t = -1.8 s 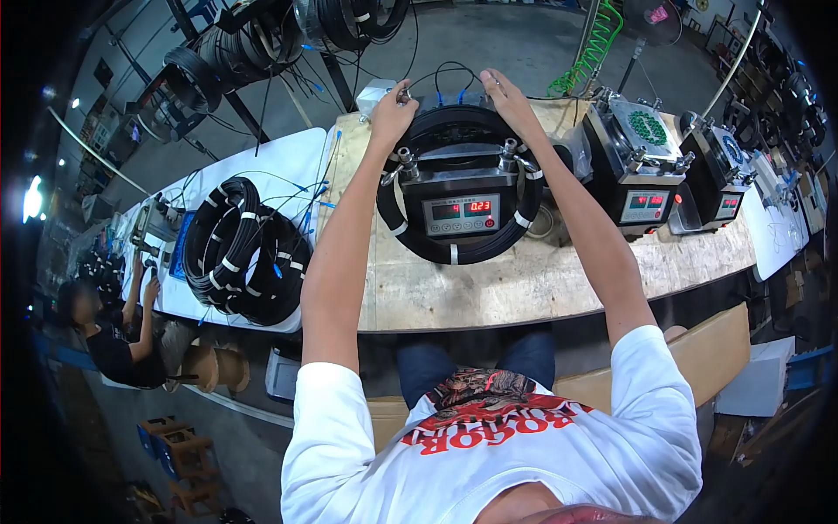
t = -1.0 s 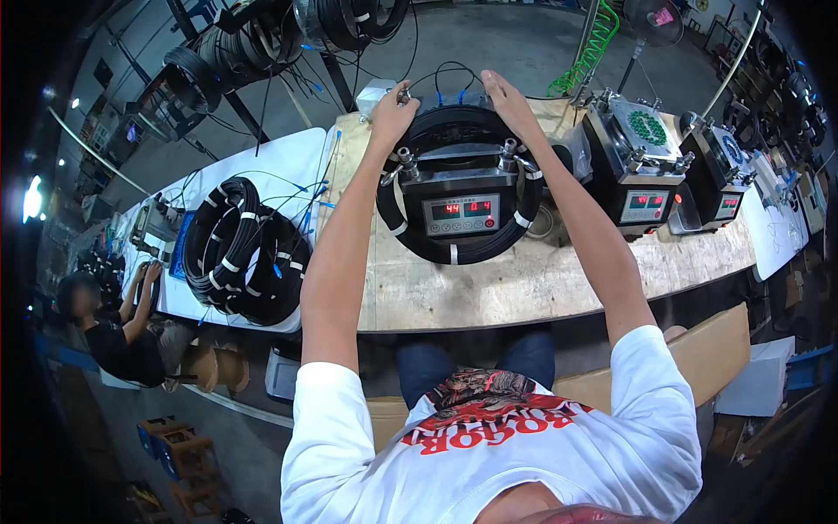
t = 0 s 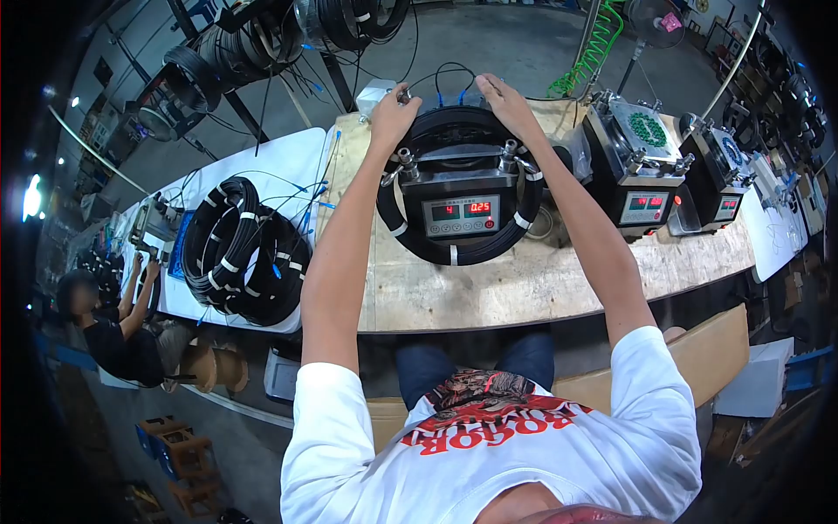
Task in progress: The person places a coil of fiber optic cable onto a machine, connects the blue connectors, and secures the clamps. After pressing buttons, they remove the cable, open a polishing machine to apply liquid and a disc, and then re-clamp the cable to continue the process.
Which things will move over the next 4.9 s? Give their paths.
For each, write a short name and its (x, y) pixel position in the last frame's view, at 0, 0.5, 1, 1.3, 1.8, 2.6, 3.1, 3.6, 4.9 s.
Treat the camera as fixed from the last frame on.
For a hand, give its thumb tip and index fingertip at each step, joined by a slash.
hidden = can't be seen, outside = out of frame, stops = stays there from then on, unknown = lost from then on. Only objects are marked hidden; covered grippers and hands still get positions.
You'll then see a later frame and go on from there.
right hand: (479, 80)/(487, 76) (480, 80)/(488, 76) (482, 78)/(490, 75) (482, 78)/(492, 74) (483, 78)/(494, 73) (482, 80)/(492, 74) (485, 82)/(491, 77) (482, 88)/(488, 76) (500, 73)/(504, 71)

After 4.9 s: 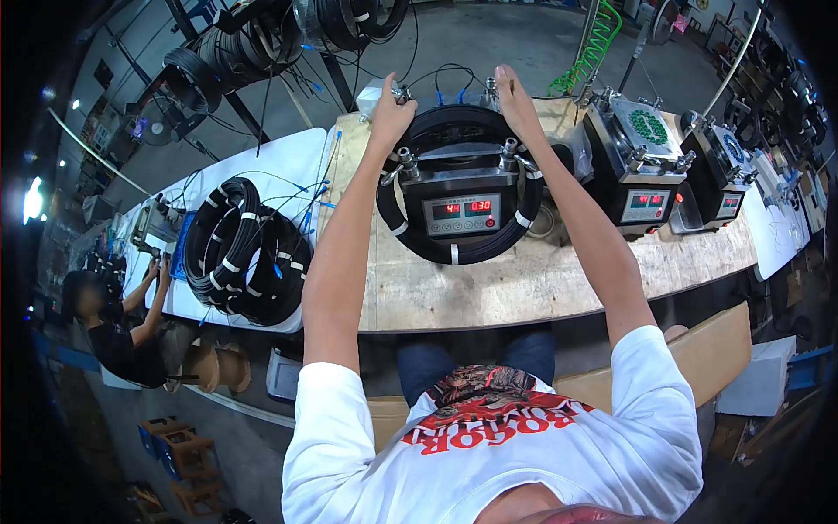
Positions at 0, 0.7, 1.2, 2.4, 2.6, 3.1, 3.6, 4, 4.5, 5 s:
left hand: (415, 102)/(393, 76) (414, 99)/(393, 89) (413, 98)/(394, 95) (402, 101)/(398, 99) (403, 101)/(398, 99) (399, 100)/(395, 95) (370, 85)/(378, 89) (389, 96)/(392, 86) (390, 80)/(396, 86) (401, 73)/(429, 87)
right hand: (499, 71)/(503, 70) (501, 72)/(500, 85) (501, 72)/(499, 86) (496, 76)/(495, 65) (490, 75)/(497, 64) (477, 67)/(473, 54) (486, 132)/(501, 100) (482, 128)/(506, 98) stops

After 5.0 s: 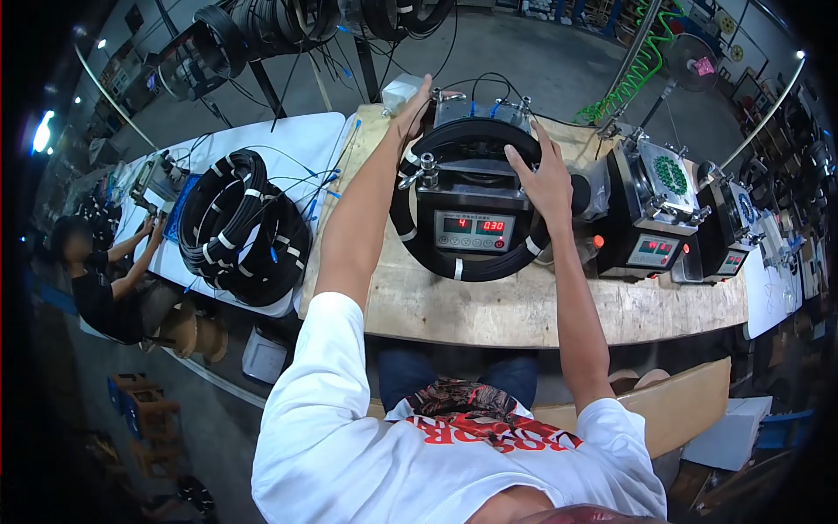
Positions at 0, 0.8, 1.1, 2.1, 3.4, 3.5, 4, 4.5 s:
blue fiber connector: (495, 110) (495, 110) (495, 110) (495, 110) (495, 110) (496, 110) (495, 107) (501, 88)
left hand: (437, 75)/(462, 94) (414, 175)/(407, 156) (418, 175)/(406, 157) (441, 191)/(412, 147) stops
right hand: (510, 149)/(538, 123) (509, 153)/(538, 126) (511, 153)/(537, 128) (552, 190)/(566, 184) (505, 105)/(504, 102) (499, 110)/(501, 107) (493, 118)/(495, 108) (498, 97)/(498, 96)

